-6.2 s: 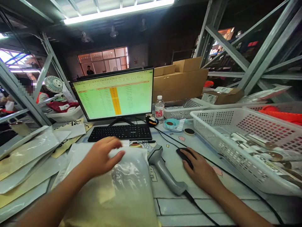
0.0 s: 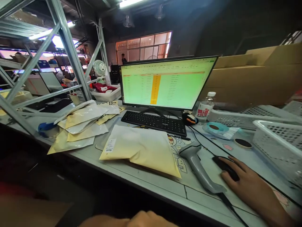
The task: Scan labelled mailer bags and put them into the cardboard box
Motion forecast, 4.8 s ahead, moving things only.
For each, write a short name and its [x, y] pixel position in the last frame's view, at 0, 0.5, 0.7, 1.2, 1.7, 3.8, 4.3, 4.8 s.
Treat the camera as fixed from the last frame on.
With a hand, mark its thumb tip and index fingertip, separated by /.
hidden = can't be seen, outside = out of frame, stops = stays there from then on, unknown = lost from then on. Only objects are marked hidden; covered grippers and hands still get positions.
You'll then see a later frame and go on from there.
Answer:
grey handheld barcode scanner: [197, 167] [197, 162] [199, 157] [130, 147] [173, 148] [196, 168] stops
white and yellow mailer bag: [73, 111] [73, 111] [73, 111] [73, 111] [73, 111] [73, 111] [78, 107] [107, 122]
right hand: [223, 166]/[219, 158] [191, 165]/[201, 157] [193, 159]/[200, 158] [123, 151]/[132, 157] [165, 148]/[166, 146] unknown

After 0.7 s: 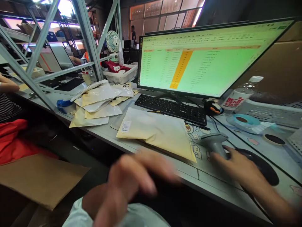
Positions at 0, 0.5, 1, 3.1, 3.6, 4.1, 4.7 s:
grey handheld barcode scanner: [218, 147] [152, 129] [195, 135] [215, 157] stops
white and yellow mailer bag: [89, 90] [89, 90] [89, 90] [89, 90] [92, 87] [123, 104] [146, 128]
right hand: [213, 149]/[219, 148] [149, 132]/[155, 139] [188, 135]/[187, 132] unknown

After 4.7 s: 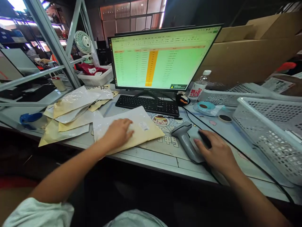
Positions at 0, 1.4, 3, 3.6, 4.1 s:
left hand: [131, 129]/[131, 122] [136, 155]/[141, 147] unknown
right hand: [196, 138]/[198, 131] [205, 137]/[206, 131] [208, 139]/[205, 133] [211, 139]/[207, 133] [210, 140]/[206, 133]

